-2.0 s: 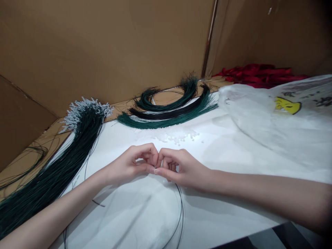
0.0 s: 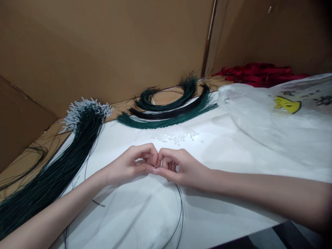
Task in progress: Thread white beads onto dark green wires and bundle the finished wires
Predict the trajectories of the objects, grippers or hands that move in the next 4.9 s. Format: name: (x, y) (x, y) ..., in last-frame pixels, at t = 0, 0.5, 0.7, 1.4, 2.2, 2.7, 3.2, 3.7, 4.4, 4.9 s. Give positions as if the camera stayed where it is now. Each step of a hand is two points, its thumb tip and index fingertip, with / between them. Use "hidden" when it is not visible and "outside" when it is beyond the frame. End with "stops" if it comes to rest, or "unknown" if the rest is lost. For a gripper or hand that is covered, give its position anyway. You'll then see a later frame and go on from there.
left hand: (155, 168)/(152, 166) (156, 169)/(152, 167) (156, 169)/(152, 167) (156, 169)/(152, 166) (157, 169)/(152, 166) (155, 169)/(148, 164) (156, 167)/(153, 160) (158, 164)/(154, 157) (155, 159)/(156, 155) (154, 156)/(156, 153)
right hand: (155, 172)/(163, 171) (156, 172)/(163, 171) (156, 172)/(163, 171) (155, 172)/(163, 171) (154, 172)/(162, 170) (156, 173)/(160, 171) (155, 168)/(160, 166) (157, 167)/(160, 164) (159, 164)/(162, 165) (161, 165)/(162, 166)

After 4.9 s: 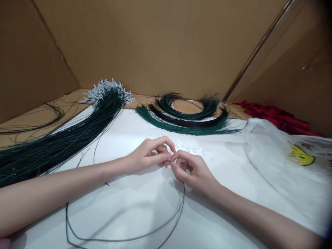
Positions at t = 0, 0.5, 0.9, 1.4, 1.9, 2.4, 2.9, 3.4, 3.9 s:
small white bead: hidden hidden hidden hidden hidden hidden hidden (163, 137) (169, 157)
left hand: (171, 156)/(173, 154) (152, 132)/(157, 134) (156, 134)/(159, 133) (158, 135)/(156, 137) (159, 135)/(156, 137) (158, 136)/(154, 137) (155, 134)/(155, 136) (162, 138)/(163, 136) (169, 156)/(170, 154)

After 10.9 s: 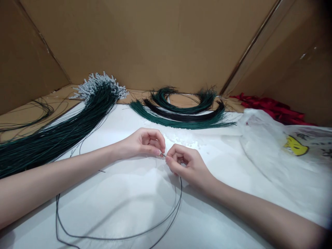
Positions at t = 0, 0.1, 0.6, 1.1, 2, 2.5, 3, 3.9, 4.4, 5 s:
left hand: (162, 153)/(162, 148) (162, 154)/(163, 149) (163, 155)/(162, 150) (162, 159)/(162, 150) (162, 161)/(163, 153) (162, 161)/(162, 153) (162, 160)/(162, 154) (163, 162)/(164, 156) stops

